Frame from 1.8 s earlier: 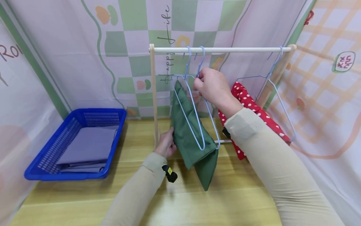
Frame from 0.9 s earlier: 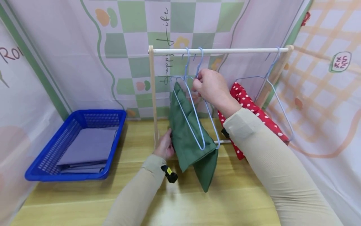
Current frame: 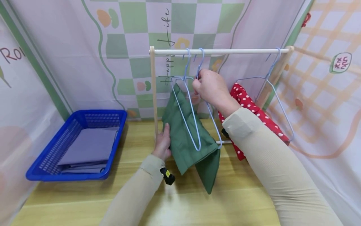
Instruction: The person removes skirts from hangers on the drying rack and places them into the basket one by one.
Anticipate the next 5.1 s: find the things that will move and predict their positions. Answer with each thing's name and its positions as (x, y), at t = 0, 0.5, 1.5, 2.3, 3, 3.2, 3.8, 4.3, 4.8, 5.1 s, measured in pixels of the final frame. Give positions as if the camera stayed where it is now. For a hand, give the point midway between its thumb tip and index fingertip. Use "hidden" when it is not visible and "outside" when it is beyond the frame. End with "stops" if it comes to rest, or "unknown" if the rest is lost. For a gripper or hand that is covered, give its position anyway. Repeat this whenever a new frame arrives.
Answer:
green skirt: (191, 137) (190, 139) (188, 141) (186, 143) (180, 142) (178, 143) (172, 144) (163, 147) (151, 150) (124, 171)
left hand: (177, 126) (177, 128) (178, 135) (171, 139) (157, 141) (152, 142) (140, 146) (124, 148) (102, 149) (87, 145)
right hand: (204, 81) (205, 81) (207, 81) (207, 81) (208, 80) (209, 81) (211, 80) stops

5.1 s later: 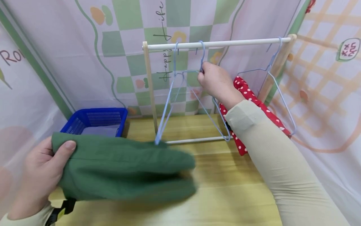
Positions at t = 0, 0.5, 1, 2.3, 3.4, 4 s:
green skirt: (121, 169) (96, 177) (99, 174) (105, 158) (106, 154) (102, 150)
left hand: (83, 144) (73, 123) (81, 113) (99, 117) (91, 107) (88, 98)

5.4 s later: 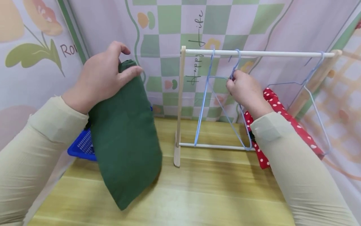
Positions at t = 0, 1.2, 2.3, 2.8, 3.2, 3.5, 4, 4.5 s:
green skirt: (125, 135) (135, 107) (135, 94) (137, 96) (122, 110) (118, 113) (114, 117) (112, 120)
left hand: (142, 61) (128, 65) (130, 51) (127, 56) (108, 73) (93, 79) (83, 84) (84, 91)

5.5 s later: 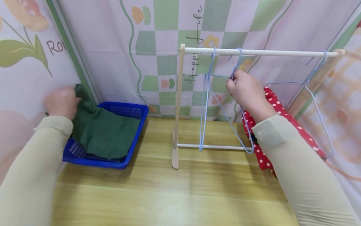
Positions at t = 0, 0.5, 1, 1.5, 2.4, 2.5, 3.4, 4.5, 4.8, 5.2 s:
green skirt: (103, 129) (104, 132) (109, 134) (115, 137) (114, 135) (114, 135) (115, 138) (111, 139) stops
left hand: (83, 100) (94, 105) (114, 110) (128, 116) (138, 135) (137, 136) (141, 135) (162, 112) (171, 102) (181, 94)

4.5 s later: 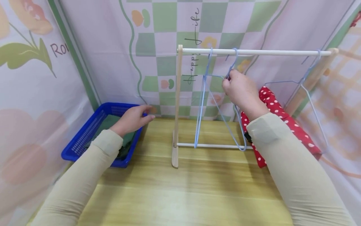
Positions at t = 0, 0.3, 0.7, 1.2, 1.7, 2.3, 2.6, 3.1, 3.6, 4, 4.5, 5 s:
light blue wire hanger: (228, 108) (228, 108) (228, 108) (227, 108) (226, 109) (220, 108) (217, 109) (220, 108) (221, 111) stops
red polka dot skirt: (283, 122) (283, 122) (283, 122) (283, 122) (283, 122) (283, 122) (283, 122) (283, 122) (283, 122) (283, 122) (283, 122) (277, 140)
left hand: (161, 112) (170, 102) (180, 94) (185, 90) (188, 92) (189, 96) stops
right hand: (233, 81) (233, 82) (233, 82) (232, 81) (232, 81) (225, 79) (221, 80) (224, 78) (250, 73) (290, 69) (316, 79) (306, 91)

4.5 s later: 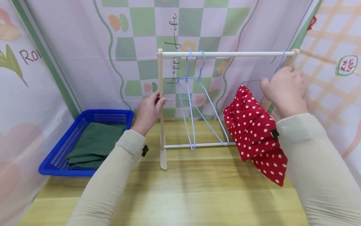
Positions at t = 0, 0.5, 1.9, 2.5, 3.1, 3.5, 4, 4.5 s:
light blue wire hanger: (271, 102) (270, 101) (260, 101) (254, 102) (248, 102) (245, 103) (241, 104) (238, 104)
red polka dot skirt: (255, 134) (251, 133) (242, 133) (240, 135) (238, 136) (236, 136) (233, 137) (230, 137)
right hand: (283, 77) (276, 88) (267, 82) (262, 83) (256, 82) (253, 83) (249, 84) (246, 84)

